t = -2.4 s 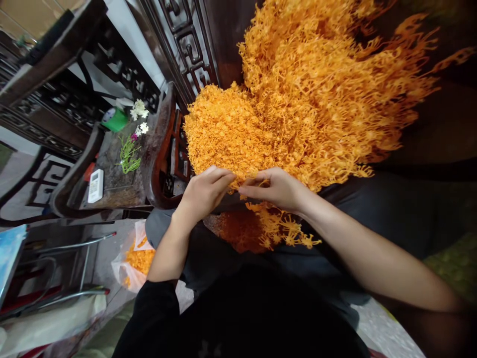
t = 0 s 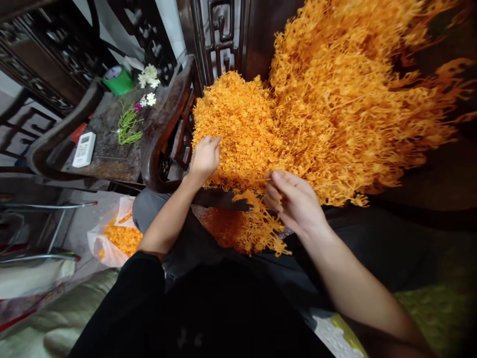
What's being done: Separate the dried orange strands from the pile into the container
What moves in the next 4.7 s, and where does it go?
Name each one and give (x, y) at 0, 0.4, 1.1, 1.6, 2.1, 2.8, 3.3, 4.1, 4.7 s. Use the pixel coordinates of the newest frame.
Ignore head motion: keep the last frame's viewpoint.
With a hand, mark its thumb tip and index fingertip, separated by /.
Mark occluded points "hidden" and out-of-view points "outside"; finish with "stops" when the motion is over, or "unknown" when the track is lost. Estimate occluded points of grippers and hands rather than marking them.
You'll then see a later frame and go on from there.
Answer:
dried orange sprig: (261, 207) (252, 196) (259, 201) (257, 203) (264, 209) (250, 203) (258, 208) (257, 205) (254, 200)
left hand: (216, 146)/(221, 137) (230, 150)/(231, 151) (252, 189)/(257, 183) (236, 170)/(237, 171) (225, 156)/(235, 150) (253, 185)/(252, 185) (255, 174)/(251, 175) (228, 143)/(230, 141) (239, 166)/(235, 166)
right hand: (272, 173)/(269, 185) (266, 180)/(261, 173) (258, 178)/(259, 193) (256, 186)/(254, 201) (274, 179)/(288, 187) (245, 191)/(251, 192) (247, 189)/(266, 205) (259, 187)/(259, 194) (257, 192)/(256, 203)

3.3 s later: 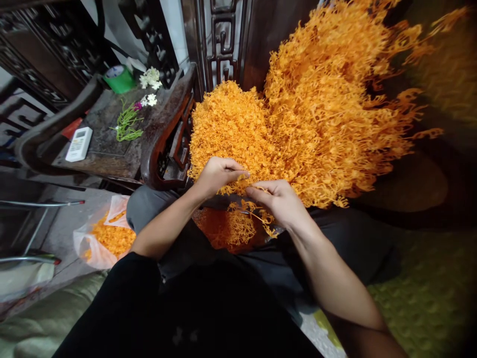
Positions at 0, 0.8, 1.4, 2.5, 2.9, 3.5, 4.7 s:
dried orange sprig: (252, 207) (251, 204) (249, 199) (260, 193) (258, 200) (255, 209) (271, 196)
left hand: (250, 175)/(246, 176) (225, 146)/(226, 145) (235, 167)/(231, 167) (245, 188)/(244, 180) (245, 187)/(249, 173) (226, 157)/(222, 162) (263, 208)/(251, 217)
right hand: (243, 188)/(260, 204) (253, 187)/(253, 194) (251, 191)/(250, 202) (270, 177)/(271, 188) unknown

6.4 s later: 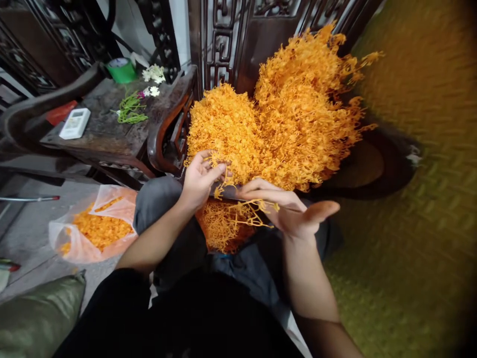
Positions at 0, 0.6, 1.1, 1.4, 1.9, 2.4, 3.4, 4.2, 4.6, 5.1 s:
dried orange sprig: (242, 204) (239, 196) (238, 186) (235, 196) (227, 195) (230, 196) (223, 199) (224, 179) (227, 185) (229, 184)
left hand: (227, 166)/(216, 157) (236, 176)/(235, 175) (235, 166)/(232, 175) (242, 179)/(238, 186) (237, 182)/(235, 188) (235, 192)/(234, 154) (235, 195)/(239, 183) (226, 163)/(233, 155) (238, 175)/(240, 172) (236, 180)/(236, 173)
right hand: (324, 196)/(249, 200) (235, 183)/(234, 170) (261, 176)/(258, 171) (267, 155)/(267, 156) (253, 170)/(249, 172) (231, 188)/(229, 187) (234, 137)/(229, 123) (225, 193)/(231, 174) (237, 175)/(237, 171) (238, 175)/(232, 168)

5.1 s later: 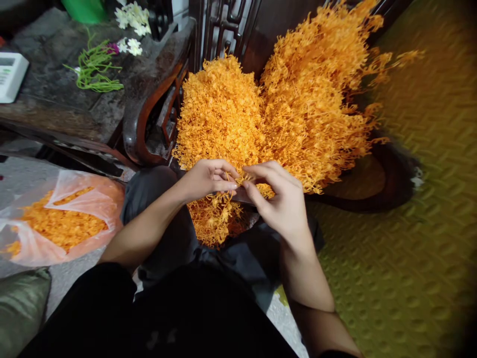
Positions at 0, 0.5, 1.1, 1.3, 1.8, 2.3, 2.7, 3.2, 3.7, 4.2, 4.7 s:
dried orange sprig: (230, 194) (221, 200) (230, 204) (232, 204) (236, 210) (239, 204) (237, 198) (229, 183) (222, 168) (196, 166) (240, 186)
left hand: (238, 189)/(238, 179) (234, 168)/(227, 165) (235, 192)/(238, 190) (236, 195)/(233, 193) (243, 197)/(237, 190) (238, 185)/(231, 181) (238, 192)/(229, 181) (234, 169)/(218, 161) (238, 169)/(224, 161) (218, 154)/(197, 151) (240, 187)/(226, 169)
right hand: (243, 185)/(237, 176) (236, 208)/(238, 210) (238, 197)/(235, 197) (240, 196)/(237, 197) (245, 193)/(247, 195) (258, 202)/(264, 204) (243, 184)/(241, 188) (254, 199)/(262, 190) (229, 204)/(236, 206) (219, 234)/(228, 243) (275, 216)/(273, 214)

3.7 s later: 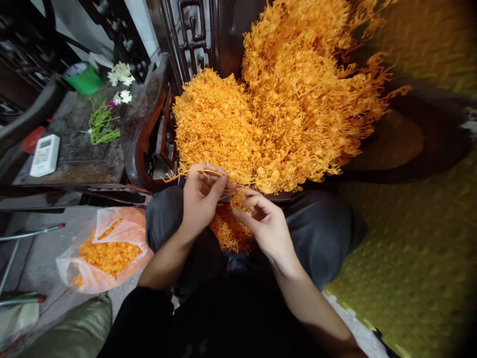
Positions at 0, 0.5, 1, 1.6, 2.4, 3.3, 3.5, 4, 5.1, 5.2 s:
dried orange sprig: (216, 179) (192, 184) (231, 195) (227, 199) (227, 195) (228, 195) (227, 205) (229, 202) (221, 195) (220, 196)
left hand: (230, 177)/(216, 173) (209, 168)/(189, 170) (235, 194)/(217, 181) (241, 194)/(222, 197) (241, 200)/(239, 194) (247, 198)/(224, 198) (244, 205)/(222, 200) (244, 204)/(240, 200) (233, 194)/(227, 196) (236, 198)/(230, 200)
right hand: (233, 211)/(241, 212) (228, 244)/(239, 252) (271, 218)/(266, 217) (268, 162)/(278, 162) (242, 196)/(245, 191) (245, 182)/(239, 189) (276, 154)/(271, 152) (264, 179)/(267, 191) (268, 173)/(254, 175) (255, 181)/(253, 188)

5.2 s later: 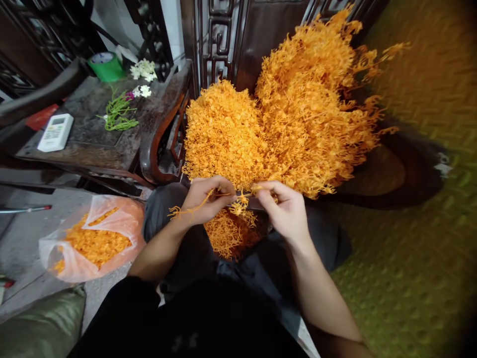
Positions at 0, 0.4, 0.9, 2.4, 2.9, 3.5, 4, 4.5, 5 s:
dried orange sprig: (226, 196) (224, 193) (212, 195) (203, 217) hidden hidden hidden hidden hidden
left hand: (240, 199)/(235, 200) (239, 191)/(231, 190) (226, 188)/(225, 191) (194, 213)/(206, 213) (208, 188)/(214, 185) (221, 158)/(212, 145) (237, 163)/(233, 139) (234, 165)/(234, 142) (306, 234)/(308, 225)
right hand: (260, 186)/(257, 193) (273, 180)/(268, 175) (230, 209)/(247, 230) (225, 120)/(226, 123) (255, 122)/(250, 105) (290, 198)/(299, 175) (292, 181)/(279, 165) (313, 156)/(307, 138) (309, 138)/(312, 139)

